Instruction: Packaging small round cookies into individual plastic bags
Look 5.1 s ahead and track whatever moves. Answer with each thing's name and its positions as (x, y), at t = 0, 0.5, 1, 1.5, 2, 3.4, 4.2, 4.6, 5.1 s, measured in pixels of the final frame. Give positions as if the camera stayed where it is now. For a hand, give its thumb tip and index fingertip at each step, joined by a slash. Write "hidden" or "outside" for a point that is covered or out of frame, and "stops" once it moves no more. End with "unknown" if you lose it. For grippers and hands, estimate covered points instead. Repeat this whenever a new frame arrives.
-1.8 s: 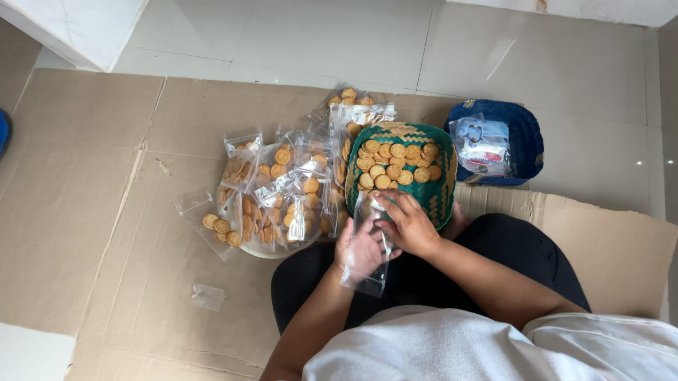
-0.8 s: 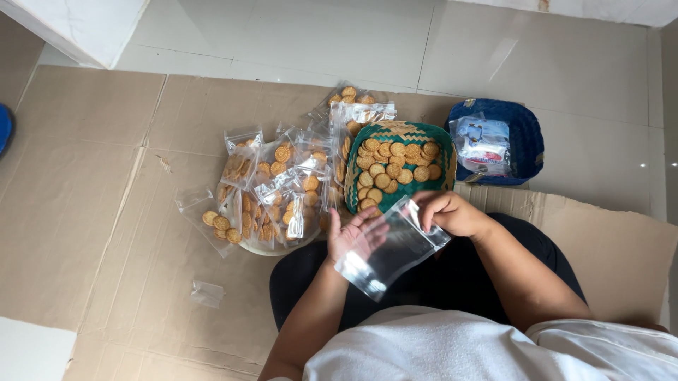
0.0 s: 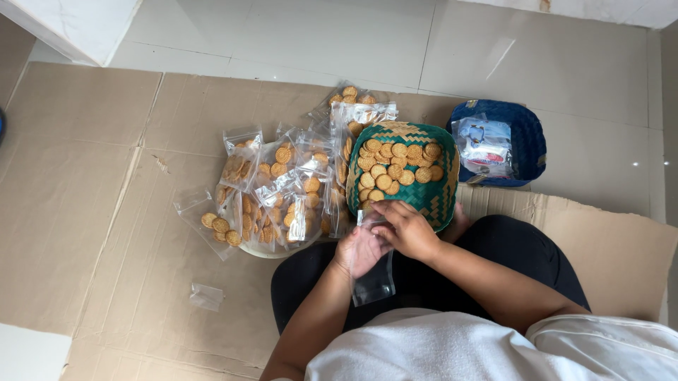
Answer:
clear plastic zip bag: (373, 260) (372, 261) (387, 268) (362, 254) (358, 242) (362, 246) (361, 243) (361, 242) (366, 254)
small round cookie: hidden hidden hidden hidden hidden (379, 224) (366, 238) (367, 238) (371, 249)
small round cookie: hidden hidden hidden hidden hidden hidden hidden (381, 188) (370, 221)
left hand: (357, 227)/(383, 211) (353, 224)/(379, 204) (391, 249)/(398, 227) (353, 237)/(366, 216) (352, 227)/(369, 209) (360, 223)/(380, 224) (355, 215)/(382, 213) (355, 214)/(382, 213) (367, 220)/(385, 219)
right hand: (372, 230)/(373, 207) (373, 226)/(376, 214) (408, 250)/(414, 242) (401, 179)/(401, 174) (376, 211)/(374, 212) (385, 210)/(376, 213) (392, 221)/(399, 218) (388, 192)/(386, 171) (376, 219)/(375, 212)

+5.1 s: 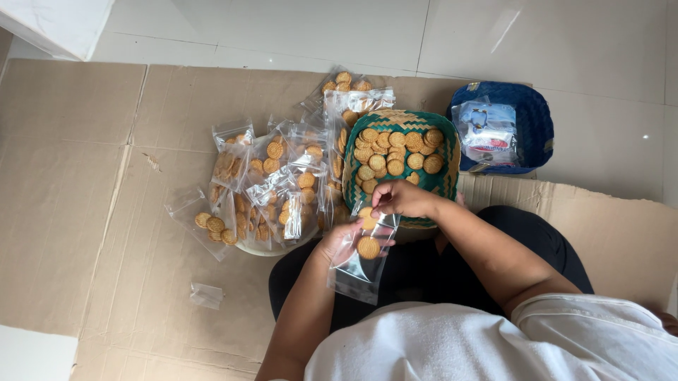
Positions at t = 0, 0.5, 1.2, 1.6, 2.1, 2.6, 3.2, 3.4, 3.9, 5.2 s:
clear plastic zip bag: (363, 253) (370, 256) (372, 228) (373, 227) (372, 227) (369, 228) (368, 228) (378, 237) (373, 263) (368, 262)
small round cookie: (369, 248) (374, 267) (374, 242) (375, 240) (374, 241) (372, 241) (371, 242) (383, 252) (376, 276) (366, 285)
small round cookie: (368, 218) (373, 244) (372, 218) (373, 218) (373, 218) (369, 219) (366, 220) (379, 227) (378, 252) (370, 263)
small round cookie: hidden hidden hidden (389, 174) (375, 177) (364, 192) (365, 214) (381, 203) (372, 211) (384, 206)
left hand: (363, 219)/(383, 215) (374, 224)/(377, 214) (373, 236)/(373, 204) (374, 234)/(371, 204) (374, 236)/(371, 203) (372, 233)/(366, 204) (369, 228)/(364, 198) (377, 232)/(378, 222) (344, 218)/(382, 214) (351, 226)/(387, 217)
right hand: (374, 215)/(372, 209) (378, 239)/(372, 229) (405, 199)/(411, 188) (390, 176)/(393, 168) (378, 181)/(382, 172) (364, 209)/(371, 202) (367, 228)/(374, 219) (381, 207)/(389, 200) (376, 214)/(380, 210) (387, 216)/(386, 199)

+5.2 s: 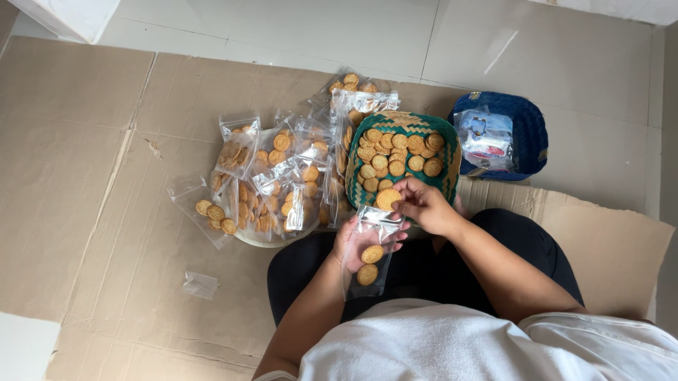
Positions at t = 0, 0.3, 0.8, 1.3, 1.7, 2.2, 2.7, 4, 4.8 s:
clear plastic zip bag: (370, 253) (372, 256) (393, 226) (388, 228) (386, 230) (383, 232) (390, 244) (382, 235) (382, 235)
small round cookie: (367, 275) (367, 277) (382, 249) (379, 250) (377, 252) (371, 251) (386, 264) (381, 255) (383, 255)
small round cookie: (372, 254) (373, 257) (391, 227) (387, 228) (388, 233) (388, 238) (399, 245) (385, 233) (386, 233)
small round cookie: (388, 199) (386, 218) (400, 208) (394, 208) (388, 221) (376, 224) (384, 241) (372, 235) (373, 236)
left hand: (355, 216)/(390, 211) (357, 217)/(392, 215) (386, 238)/(387, 224) (388, 240)/(386, 218) (387, 237)/(383, 220) (383, 233)/(378, 220) (392, 245)/(387, 230) (384, 240)/(378, 217) (383, 241)/(379, 216)
right hand: (391, 209)/(391, 193) (385, 230)/(382, 213) (397, 209)/(400, 198) (397, 213)/(400, 202) (403, 229)/(397, 216) (398, 232)/(391, 227) (402, 234)/(388, 233) (397, 197)/(390, 196) (404, 179)/(398, 171)

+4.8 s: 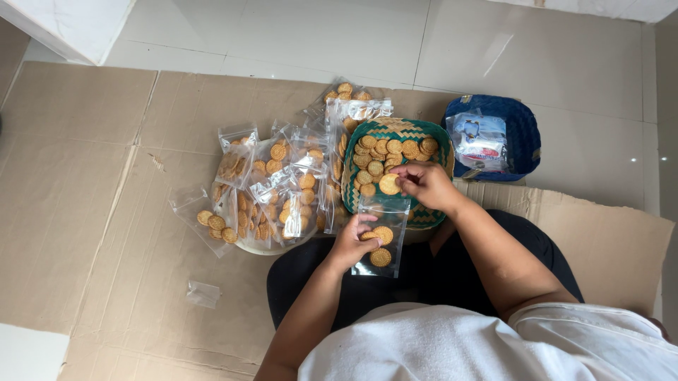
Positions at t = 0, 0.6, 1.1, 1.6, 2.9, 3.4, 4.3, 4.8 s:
small round cookie: (390, 184) (389, 191) (384, 225) (368, 218) (382, 229) stops
small round cookie: hidden hidden hidden hidden (388, 190) (392, 183) (383, 210) (377, 207)
left hand: (380, 243)/(375, 219) (379, 243)/(376, 220) (382, 242)/(368, 211) (373, 229)/(367, 219) (380, 242)/(379, 216) stops
right hand: (397, 181)/(391, 174) (395, 195)/(393, 192) (395, 223)/(387, 215) (386, 189)/(388, 183) (391, 190)/(391, 180) (395, 184)/(395, 177) (393, 219)/(376, 202) (382, 211)/(377, 195)

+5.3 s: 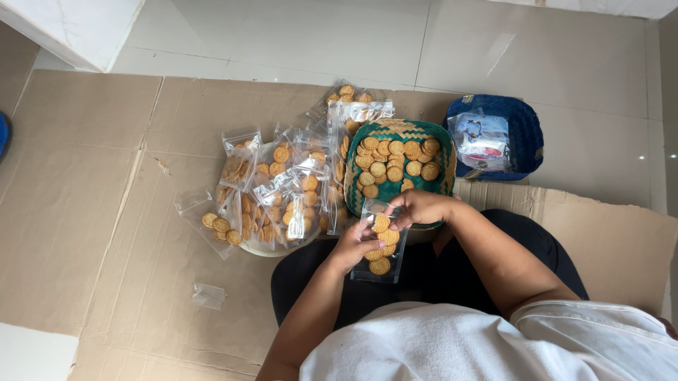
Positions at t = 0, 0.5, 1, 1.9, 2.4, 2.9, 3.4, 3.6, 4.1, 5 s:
small round cookie: (379, 266) (380, 266) (382, 275) (386, 273) (390, 272) (391, 278) (394, 272) (395, 269) (385, 272) (389, 276)
small round cookie: (373, 252) (374, 252) (373, 262) (375, 261) (378, 261) (379, 267) (381, 261) (382, 256) (375, 258) (376, 265)
small round cookie: (389, 236) (390, 236) (388, 247) (380, 239) (380, 239) (384, 249) (383, 240) (387, 233) (382, 236) (378, 243)
small round cookie: (380, 222) (385, 227) (382, 241) (371, 230) (371, 230) (376, 241) (375, 232) (377, 226) (373, 225) (367, 241)
left hand: (390, 244)/(384, 220) (387, 244)/(384, 219) (391, 248)/(389, 226) (384, 237)/(380, 227) (382, 233)/(378, 225) (390, 242)/(387, 234) (383, 230)/(383, 222) (392, 240)/(388, 223) (385, 231)/(384, 225) (373, 222)/(372, 215)
right hand: (393, 232)/(387, 220) (389, 231)/(379, 220) (397, 239)/(387, 231) (384, 221)/(386, 212) (382, 219)/(382, 210) (395, 241)/(386, 234) (389, 223)/(390, 217) (390, 212)/(391, 205) (390, 218)/(388, 212) (377, 216)/(371, 194)

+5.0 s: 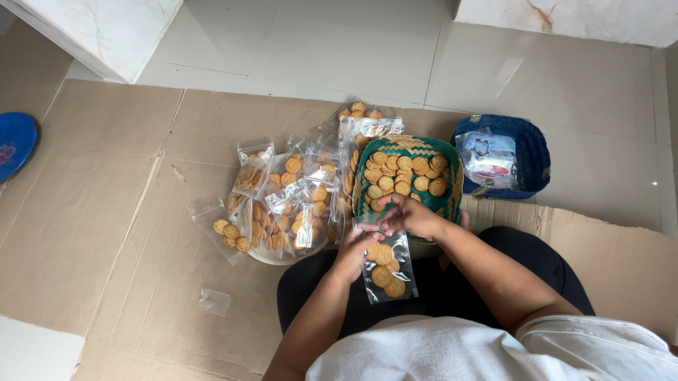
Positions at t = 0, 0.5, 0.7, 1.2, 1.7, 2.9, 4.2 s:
clear plastic zip bag: (386, 261) (392, 261) (392, 258) (401, 247) (401, 248) (315, 201) (314, 205)
clear plastic zip bag: hidden hidden hidden hidden hidden (480, 153) (383, 278)
small round cookie: (394, 288) (407, 282) (408, 280) (421, 262) (420, 266) hidden hidden
small round cookie: (392, 266) (399, 265) (401, 263) (411, 250) (408, 252) hidden hidden
small round cookie: (381, 276) (393, 278) (395, 276) (407, 262) (405, 265) hidden hidden
small round cookie: (383, 255) (391, 258) (392, 256) (400, 246) (398, 248) hidden hidden
small round cookie: (373, 252) (377, 255) (378, 254) (387, 248) (384, 250) hidden hidden
left hand: (380, 234)/(379, 227) (378, 230)/(381, 231) (380, 232)/(379, 228) (377, 231)/(381, 232) (372, 233)/(375, 234) (305, 205)/(285, 190) (383, 233)/(431, 259)
right hand: (383, 229)/(379, 206) (383, 228)/(376, 211) (381, 231)/(378, 215) (394, 215)/(393, 207) (395, 212)/(393, 209) (498, 155)/(503, 150) (389, 248)/(385, 246)

